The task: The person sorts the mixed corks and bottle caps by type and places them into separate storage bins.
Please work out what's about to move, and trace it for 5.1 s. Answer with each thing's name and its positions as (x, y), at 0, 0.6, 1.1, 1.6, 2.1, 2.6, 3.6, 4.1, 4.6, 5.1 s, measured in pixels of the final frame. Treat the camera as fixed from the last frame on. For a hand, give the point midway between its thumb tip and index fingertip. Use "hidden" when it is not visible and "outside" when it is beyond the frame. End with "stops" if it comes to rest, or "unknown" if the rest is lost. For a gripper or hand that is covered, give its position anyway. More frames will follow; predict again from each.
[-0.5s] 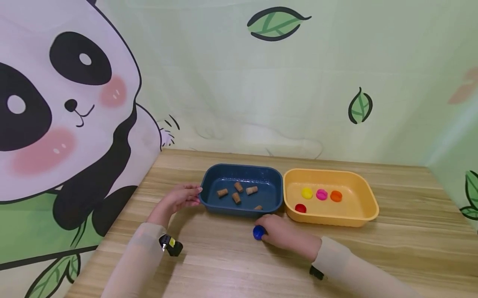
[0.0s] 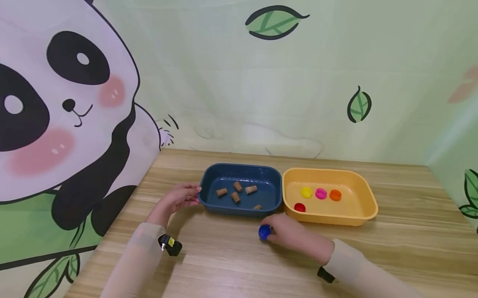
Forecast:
blue bottle cap: (264, 233) (294, 231) (318, 223) (327, 215) (333, 198) (334, 182) (325, 174) (318, 184) (318, 191) (317, 203)
right hand: (259, 226) (285, 227) (309, 220) (318, 213) (323, 196) (325, 182) (316, 173) (310, 182) (309, 189) (309, 199)

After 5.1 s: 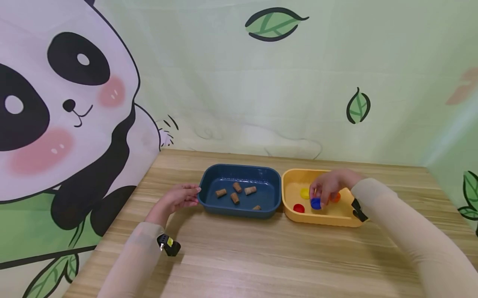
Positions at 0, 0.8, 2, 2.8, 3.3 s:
right hand: (308, 200) (309, 207) (308, 205) (314, 187) (320, 196)

